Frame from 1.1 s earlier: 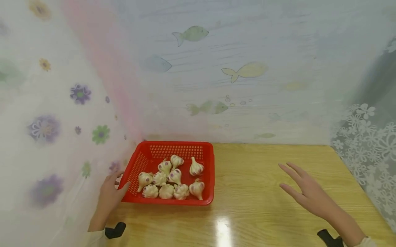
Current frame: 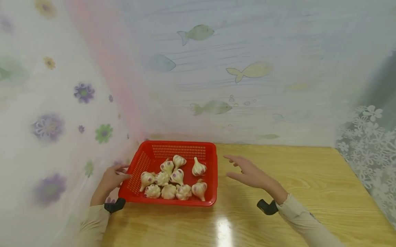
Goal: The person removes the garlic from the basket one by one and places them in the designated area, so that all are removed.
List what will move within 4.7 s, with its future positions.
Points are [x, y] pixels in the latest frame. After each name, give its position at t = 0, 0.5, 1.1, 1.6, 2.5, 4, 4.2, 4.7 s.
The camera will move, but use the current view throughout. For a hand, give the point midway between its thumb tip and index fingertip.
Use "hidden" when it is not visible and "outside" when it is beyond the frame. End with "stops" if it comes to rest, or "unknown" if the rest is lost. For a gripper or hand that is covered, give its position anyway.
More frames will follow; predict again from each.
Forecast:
white garlic bulb: [199, 168] [199, 168] [199, 168] [191, 170] [193, 166] [220, 155] [222, 156] [225, 161]
right hand: [223, 164] [207, 158] [193, 158] [187, 162] [188, 159] [217, 147] [219, 148] [222, 153]

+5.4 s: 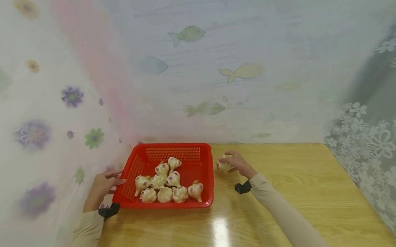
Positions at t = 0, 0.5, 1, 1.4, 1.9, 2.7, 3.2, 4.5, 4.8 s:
right hand: [220, 157] [220, 159] [223, 160] [222, 161] [223, 159] [218, 155] [205, 160] [188, 183] [188, 189]

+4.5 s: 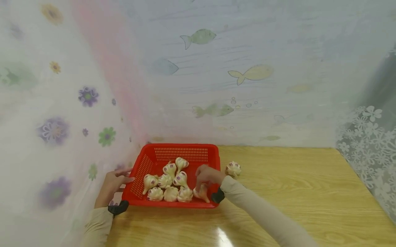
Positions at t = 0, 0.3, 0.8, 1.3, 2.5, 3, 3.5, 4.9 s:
white garlic bulb: [200, 191] [199, 191] [196, 188] [195, 179] [214, 167] [226, 164] [235, 164] [253, 165]
right hand: [195, 183] [195, 189] [192, 185] [191, 174] [212, 161] [224, 158] [234, 157] [250, 160]

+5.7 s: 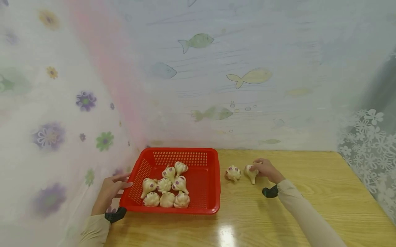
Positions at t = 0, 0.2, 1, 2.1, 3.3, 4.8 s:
right hand: [249, 165] [250, 165] [253, 161] [224, 159] [191, 169] [178, 180]

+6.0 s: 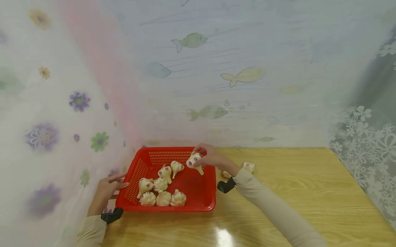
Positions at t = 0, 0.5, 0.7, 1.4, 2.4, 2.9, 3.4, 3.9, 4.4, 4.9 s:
white garlic bulb with purple marks: [195, 161] [207, 155] [213, 154] [230, 155] [244, 156] [250, 156] [260, 161] [265, 164] [267, 167] [266, 169]
right hand: [191, 159] [205, 154] [210, 153] [227, 153] [242, 154] [249, 154] [259, 158] [263, 159] [266, 163] [265, 166]

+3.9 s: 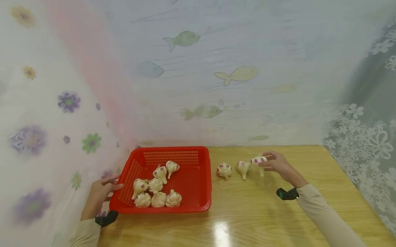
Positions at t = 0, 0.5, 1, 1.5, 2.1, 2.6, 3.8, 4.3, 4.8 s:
right hand: [258, 158] [261, 162] [260, 164] [260, 163] [260, 158] [250, 154] [211, 155] [192, 158] [180, 159]

